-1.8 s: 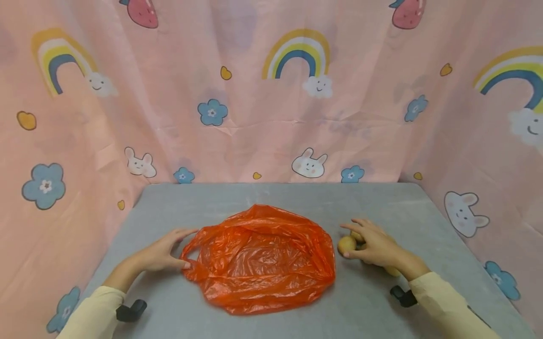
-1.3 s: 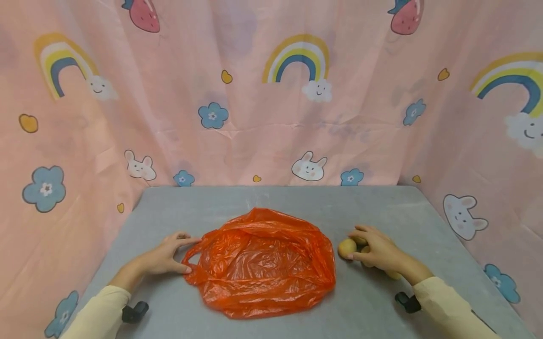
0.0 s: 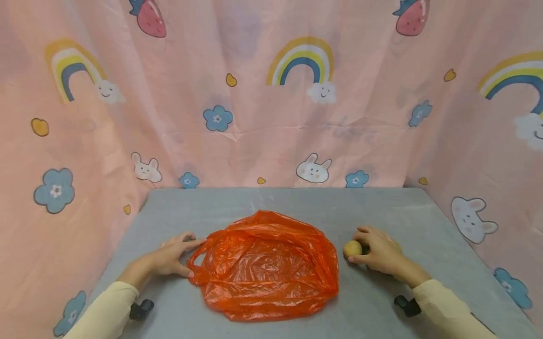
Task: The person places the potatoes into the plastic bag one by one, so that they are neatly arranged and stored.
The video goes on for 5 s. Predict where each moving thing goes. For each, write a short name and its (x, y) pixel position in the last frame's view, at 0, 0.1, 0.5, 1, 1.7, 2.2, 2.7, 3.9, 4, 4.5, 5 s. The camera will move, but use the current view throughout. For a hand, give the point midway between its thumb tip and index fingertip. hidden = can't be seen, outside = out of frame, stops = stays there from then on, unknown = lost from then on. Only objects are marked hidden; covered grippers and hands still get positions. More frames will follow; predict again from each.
small round yellow potato: (353, 250) (354, 247) (352, 233) (342, 225) (322, 223) (306, 220) (281, 229) (241, 253) (239, 254) (230, 264) (230, 268)
right hand: (355, 249) (356, 246) (356, 232) (345, 224) (326, 222) (311, 221) (286, 228) (248, 255) (246, 255) (237, 263) (236, 268)

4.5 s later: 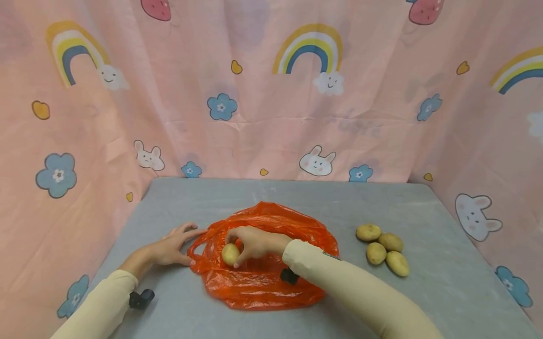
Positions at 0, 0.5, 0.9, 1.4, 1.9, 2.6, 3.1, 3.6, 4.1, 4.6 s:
right hand: (238, 254) (237, 259) (235, 256) (240, 250) (255, 248) (281, 242) (308, 232) (350, 219) (376, 211) (382, 211)

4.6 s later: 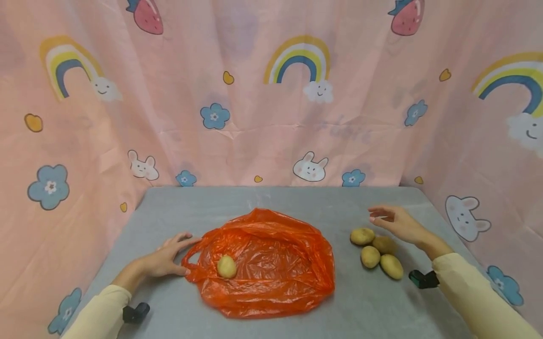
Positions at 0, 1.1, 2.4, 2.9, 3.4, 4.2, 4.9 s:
oval yellow potato with a dark spot: (362, 236) (362, 236) (362, 234) (355, 217) (339, 213) (315, 207) (291, 207)
right hand: (374, 214) (367, 231) (366, 232) (360, 216) (345, 212) (320, 207) (296, 208)

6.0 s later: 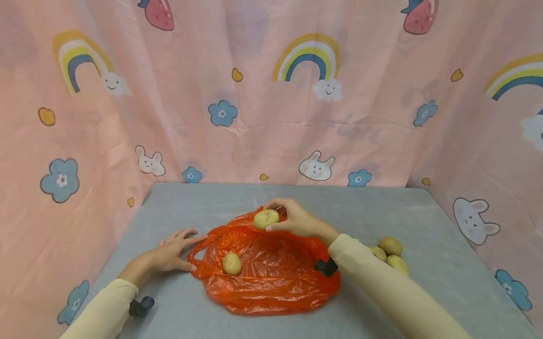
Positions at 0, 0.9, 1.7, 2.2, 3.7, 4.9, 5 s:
oval yellow potato with a dark spot: (266, 219) (247, 230) (239, 240) stops
right hand: (272, 219) (252, 229) (243, 238) (240, 239) (251, 232) (285, 229) (289, 228)

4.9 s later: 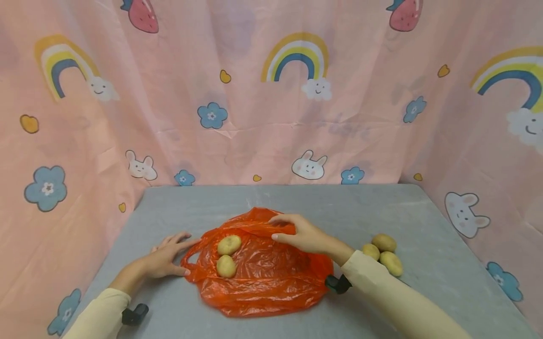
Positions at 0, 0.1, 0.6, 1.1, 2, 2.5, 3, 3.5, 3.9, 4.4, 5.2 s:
right hand: (277, 229) (281, 228) (297, 228) (315, 229) (353, 230) (376, 236) (391, 247) (399, 258) (398, 260) (396, 261) (390, 256)

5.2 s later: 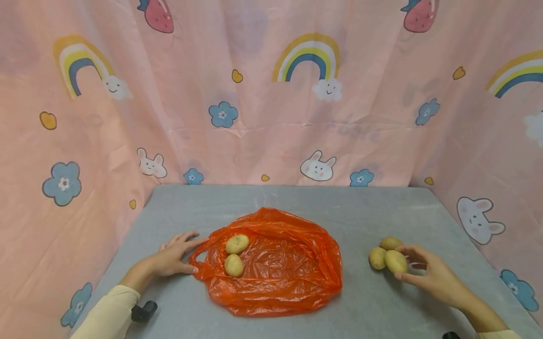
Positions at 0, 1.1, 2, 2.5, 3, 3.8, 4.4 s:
smooth oval yellow potato: (396, 263) (350, 246) (308, 248) (286, 235) (259, 234) (252, 258) (251, 263)
right hand: (400, 260) (355, 244) (313, 248) (291, 235) (266, 236) (259, 259) (258, 262)

